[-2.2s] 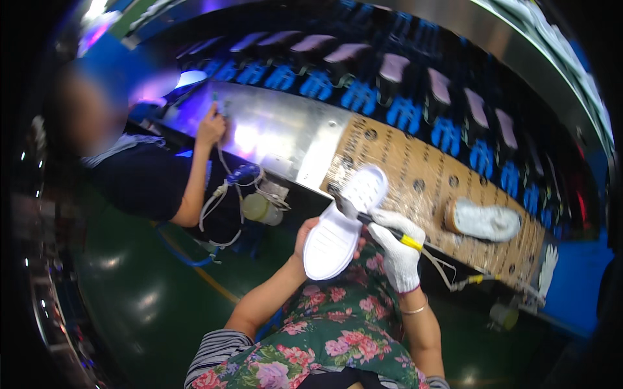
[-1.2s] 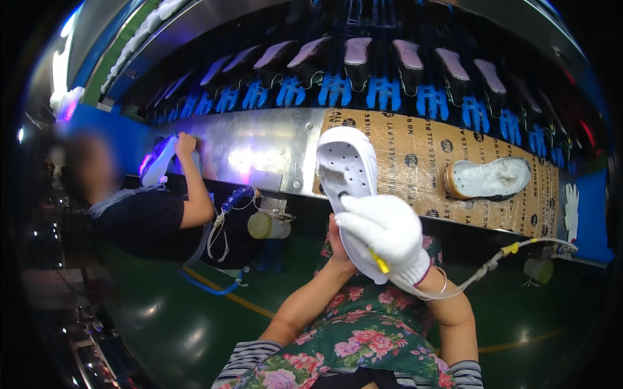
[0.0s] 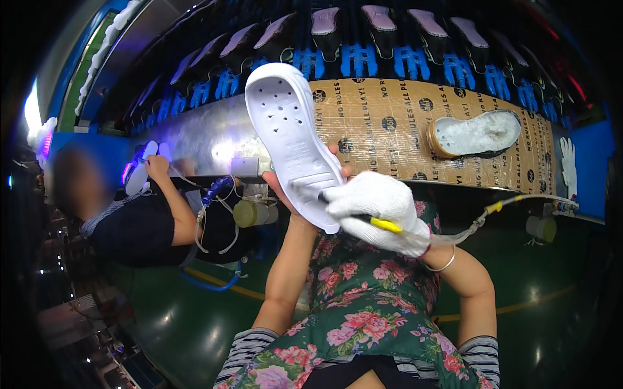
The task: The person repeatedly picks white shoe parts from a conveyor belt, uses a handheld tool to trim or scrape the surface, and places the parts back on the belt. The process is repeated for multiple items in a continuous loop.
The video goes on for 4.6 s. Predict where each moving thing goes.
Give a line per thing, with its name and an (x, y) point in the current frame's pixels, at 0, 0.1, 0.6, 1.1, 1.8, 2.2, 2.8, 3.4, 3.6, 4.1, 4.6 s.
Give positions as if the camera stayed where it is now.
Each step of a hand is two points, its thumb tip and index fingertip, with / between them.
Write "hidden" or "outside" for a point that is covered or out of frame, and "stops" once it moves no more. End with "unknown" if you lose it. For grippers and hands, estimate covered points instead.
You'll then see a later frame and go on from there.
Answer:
white shoe sole: (295, 151) (296, 141) (324, 131) (364, 148) (335, 127) (351, 166) outside hidden hidden hidden hidden
yellow-handled brush with hose: (355, 214) (346, 226) (351, 247) (362, 240) (356, 234) (400, 143) (428, 177) (395, 182) (402, 184) (401, 178) (406, 183)
white shoe sole: hidden hidden hidden hidden hidden hidden hidden hidden hidden outside (316, 211)
left hand: (258, 175)/(318, 136) (258, 166)/(325, 137) (255, 155)/(347, 147) (276, 149)/(366, 144) (273, 140)/(356, 135) (312, 168)/(368, 160) (146, 15)/outside unknown
right hand: (343, 219)/(335, 208) (336, 231)/(324, 226) (341, 260)/(332, 252) (349, 250)/(341, 242) (343, 242)/(338, 235) (385, 138)/(380, 126) (419, 181)/(419, 171) (386, 185)/(384, 176) (394, 186)/(393, 177) (395, 180)/(392, 172) (400, 191)/(399, 176)

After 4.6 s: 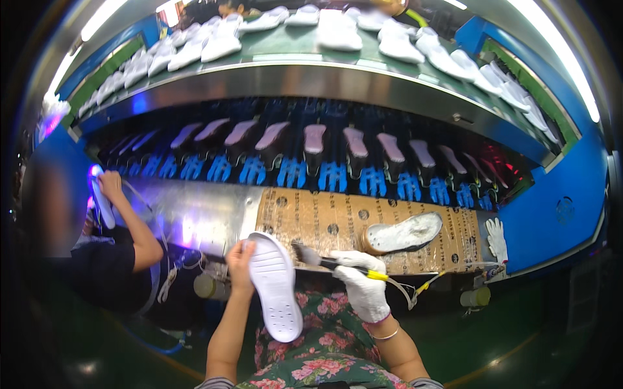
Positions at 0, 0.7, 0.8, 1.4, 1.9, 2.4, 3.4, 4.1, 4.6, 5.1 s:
yellow-handled brush with hose: (343, 266) (311, 267) (308, 260) (298, 287) (288, 290) (298, 298) (294, 296) (306, 273) (302, 259) (299, 267)
white shoe sole: (274, 286) (292, 279) (294, 278) (280, 276) (266, 259) (261, 244) (295, 250) (262, 278) (286, 270) (282, 274)
left hand: (246, 243)/(249, 241) (260, 271)/(298, 256) (263, 270)/(302, 258) (247, 272)/(285, 256) (226, 257)/(279, 246) (214, 247)/(264, 226) (274, 238)/(301, 248) (229, 274)/(266, 263) (257, 279)/(295, 265) (258, 287)/(288, 270)
right hand: (338, 272)/(338, 261) (303, 271)/(296, 259) (304, 264)/(296, 253) (293, 295)/(286, 285) (286, 297)/(280, 288) (290, 309)/(281, 302) (290, 306)/(283, 301) (301, 275)/(299, 266) (300, 269)/(293, 258) (294, 280)/(287, 268)

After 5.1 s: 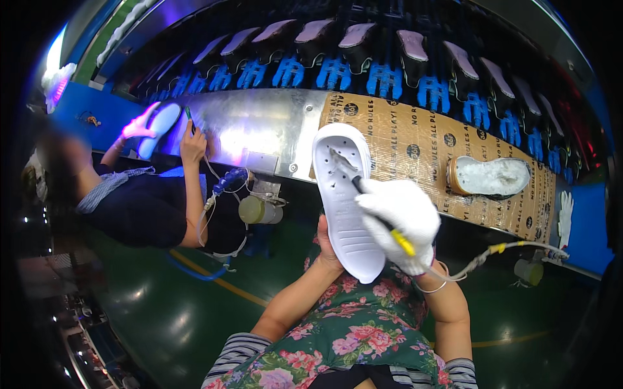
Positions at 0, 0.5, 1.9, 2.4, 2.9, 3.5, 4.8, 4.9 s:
yellow-handled brush with hose: (373, 202) (346, 235) (360, 261) (359, 243) (363, 231) (413, 203) (418, 212) (418, 211)
white shoe sole: (347, 202) (322, 173) (376, 158) (384, 160) (372, 142) (359, 168) hidden hidden
left hand: (315, 215)/(353, 194) (293, 192)/(350, 168) (291, 160)/(374, 165) (295, 152)/(378, 158) (292, 141)/(379, 151) (318, 167)/(373, 161) unknown
right hand: (363, 218)/(357, 203) (341, 236)/(334, 224) (350, 267)/(345, 261) (351, 259)/(346, 253) (350, 249)/(349, 239) (403, 194)/(404, 185) (411, 212)/(412, 202) (412, 213)/(412, 203)

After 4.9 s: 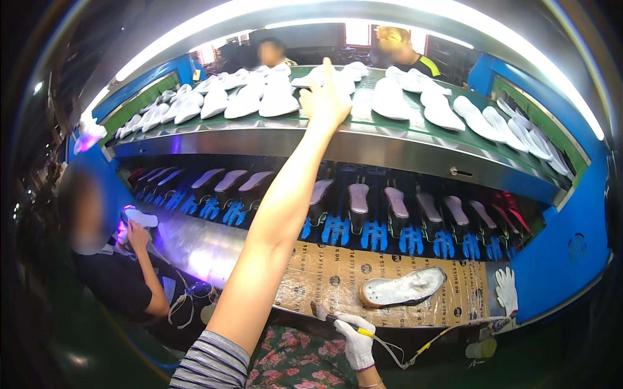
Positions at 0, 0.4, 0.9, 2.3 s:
yellow-handled brush with hose: (344, 323) (342, 327) (338, 321) (312, 309)
white shoe sole: (244, 99) (244, 99) (217, 104) (264, 337)
left hand: (346, 96)/(327, 63) (314, 102)/(299, 78) (256, 112)/(247, 108) (275, 291)/(285, 289)
right hand: (338, 324)/(339, 317) (338, 326)/(338, 320) (332, 322)/(333, 317) (316, 314)/(318, 304)

